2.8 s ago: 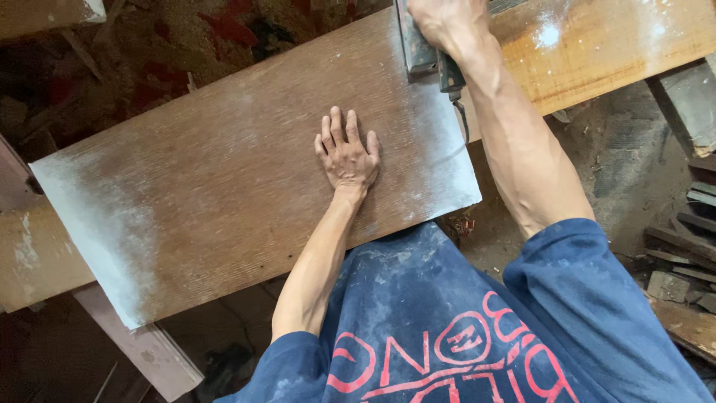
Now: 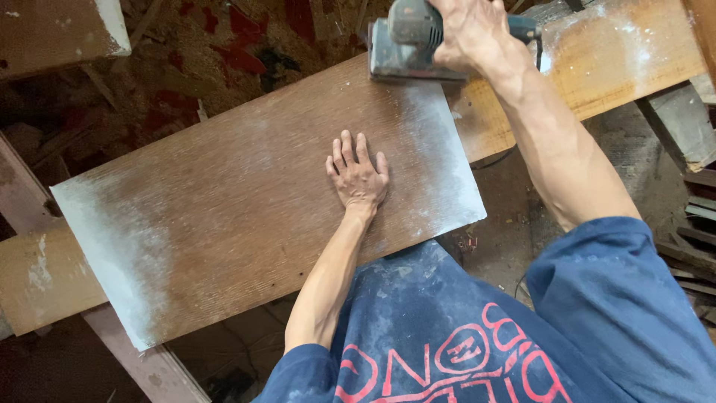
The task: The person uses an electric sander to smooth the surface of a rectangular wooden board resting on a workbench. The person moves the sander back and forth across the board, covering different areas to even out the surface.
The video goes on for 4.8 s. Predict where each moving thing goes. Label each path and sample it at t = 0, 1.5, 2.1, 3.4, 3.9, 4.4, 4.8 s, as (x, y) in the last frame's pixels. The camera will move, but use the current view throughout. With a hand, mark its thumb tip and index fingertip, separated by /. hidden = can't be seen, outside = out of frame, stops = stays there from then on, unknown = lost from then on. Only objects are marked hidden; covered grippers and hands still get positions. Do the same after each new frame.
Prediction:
teal electric sander: (423, 39) (415, 26) (415, 25) (427, 134) (430, 48) (418, 84) (435, 138)
left hand: (380, 156)/(359, 135) (374, 156)/(359, 135) (375, 158)/(359, 137) (370, 158)/(359, 136) (372, 159)/(358, 138) (367, 158)/(353, 136) (365, 162)/(353, 139)
right hand: (439, 47)/outside (422, 34)/outside (421, 32)/outside (437, 167)/(454, 100) (425, 62)/(467, 1) (423, 96)/(447, 63) (441, 169)/(460, 108)

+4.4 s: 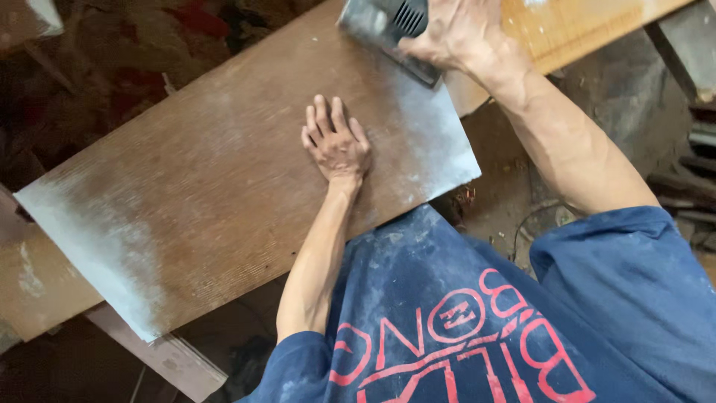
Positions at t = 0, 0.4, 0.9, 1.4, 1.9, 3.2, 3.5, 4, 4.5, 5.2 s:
teal electric sander: (397, 28) (419, 90) (444, 143) (490, 151) (478, 146) (441, 149) (460, 166) (443, 118) (454, 141) (457, 135)
left hand: (354, 121)/(336, 99) (352, 125)/(336, 102) (351, 127)/(333, 107) (491, 131)/(490, 87) (480, 124)/(476, 84) (428, 98)/(409, 79) (450, 124)/(434, 114) (440, 58)/(425, 52) (451, 83)/(441, 84) (456, 78)/(440, 80)
right hand: (404, 42)/outside (430, 124)/(444, 51) (429, 180)/(481, 120) (429, 193)/(520, 153) (419, 200)/(486, 150) (431, 197)/(456, 149) (442, 217)/(472, 175) (438, 159)/(465, 114) (459, 175)/(479, 125) (471, 165)/(477, 119)

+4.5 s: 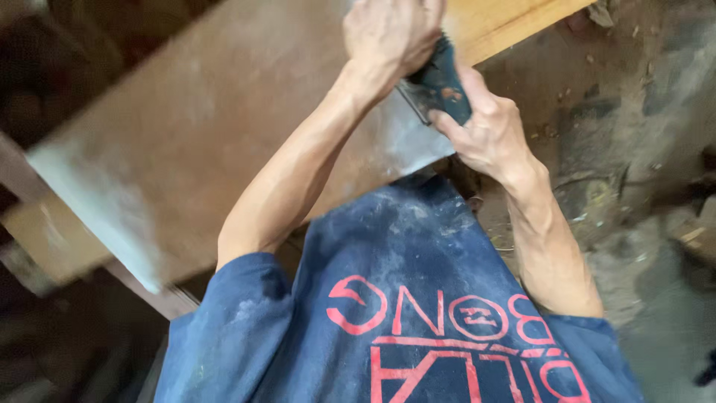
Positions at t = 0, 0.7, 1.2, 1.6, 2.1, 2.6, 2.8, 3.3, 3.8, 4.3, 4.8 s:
teal electric sander: (431, 76) (436, 69) (416, 59) (432, 105) (427, 101) (425, 143) (426, 130) (427, 165) (417, 141) (437, 150) (374, 93)
left hand: (428, 4)/(419, 7) outside/(417, 2) outside/(384, 2) (423, 42)/(396, 54) (426, 48)/(406, 53) (423, 85)/(414, 82) (420, 77)/(414, 79) (411, 111)/(402, 115) (395, 81)/(388, 88) (421, 93)/(413, 99) (341, 15)/(341, 29)
right hand: (433, 116)/(453, 52) (452, 105)/(454, 45) (445, 92)/(436, 38) (464, 138)/(451, 81) (452, 137)/(448, 80) (399, 195)/(434, 151) (397, 191)/(433, 144) (403, 222)/(436, 174) (401, 203)/(428, 147) (417, 210)/(445, 158) (373, 158)/(392, 101)

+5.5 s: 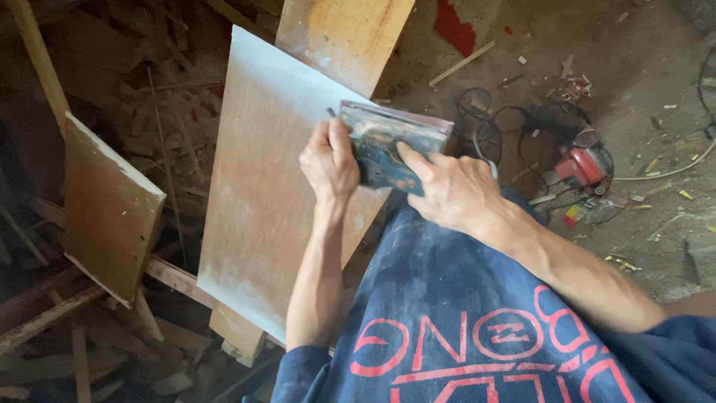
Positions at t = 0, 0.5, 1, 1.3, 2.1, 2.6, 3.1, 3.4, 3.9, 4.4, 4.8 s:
teal electric sander: (386, 148) (378, 159) (353, 132) (298, 124) (414, 174) (343, 138) (351, 150) (413, 181) (437, 193) (427, 189) (384, 176)
left hand: (333, 120)/(345, 130) (327, 135)/(338, 143) (292, 102)/(304, 112) (235, 96)/(253, 104) (364, 148)/(373, 157) (282, 113)/(298, 123) (292, 124)/(306, 132) (363, 157)/(369, 165) (389, 170)/(395, 178) (383, 164)/(388, 174) (337, 147)/(345, 155)
right hand: (408, 195)/(402, 143) (404, 209)/(393, 154) (370, 186)/(365, 129) (324, 173)/(315, 121) (438, 231)/(430, 171) (368, 184)/(360, 134) (376, 197)/(367, 143) (429, 242)/(429, 181) (452, 255)/(452, 194) (440, 251)/(443, 193) (397, 229)/(401, 176)

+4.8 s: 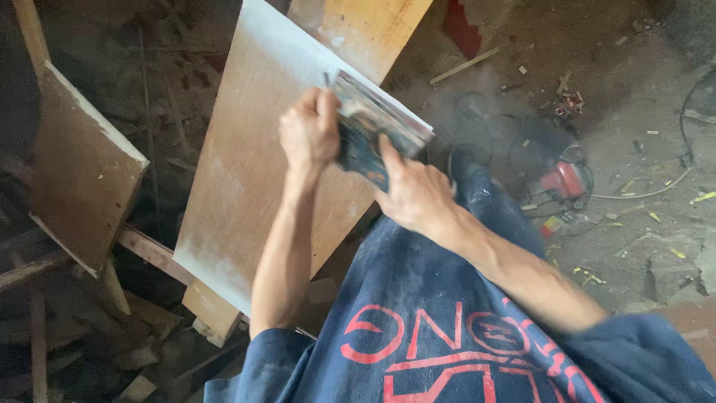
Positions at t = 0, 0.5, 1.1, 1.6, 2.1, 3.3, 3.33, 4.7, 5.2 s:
teal electric sander: (371, 130) (414, 142) (333, 99) (397, 125) (397, 130) (409, 123) (415, 126) (429, 137) (428, 138)
left hand: (327, 89)/(334, 102) (375, 102)/(375, 118) (279, 57)/(291, 70) (349, 82)/(354, 98) (348, 93)/(355, 107) (376, 79)/(382, 97) (380, 81)/(386, 98) (390, 91)/(394, 110) (392, 92)/(398, 110)
right hand: (377, 187)/(389, 134) (412, 207)/(430, 150) (344, 160)/(352, 100) (399, 181)/(411, 126) (419, 183)/(414, 124) (421, 186)/(427, 117) (424, 188)/(432, 120) (435, 201)/(444, 131) (436, 202)/(447, 130)

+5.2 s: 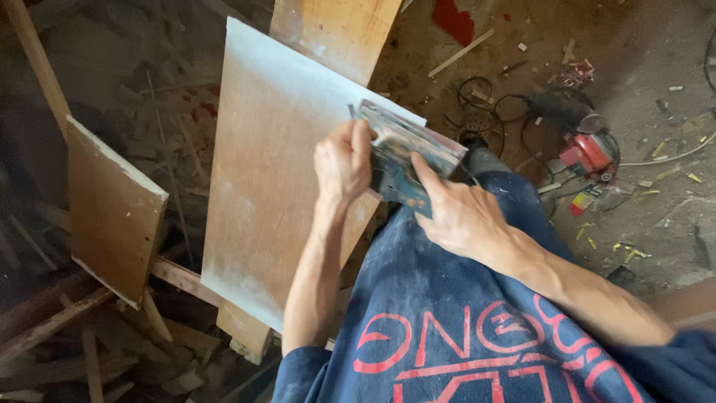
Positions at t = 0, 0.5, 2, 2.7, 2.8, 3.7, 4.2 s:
teal electric sander: (403, 157) (402, 151) (228, 26) (320, 149) (323, 143) (298, 130) (240, 54)
left hand: (362, 119)/(371, 133) (354, 112)/(366, 127) outside (290, 100)/(298, 102) (294, 102)/(301, 102) (289, 162)/(271, 154) (323, 162)/(296, 154)
right hand: (419, 217)/(420, 147) (417, 207)/(417, 140) (240, 64)/outside (333, 194)/(336, 130) (334, 199)/(342, 137) (286, 172)/(296, 106) (221, 85)/(216, 15)

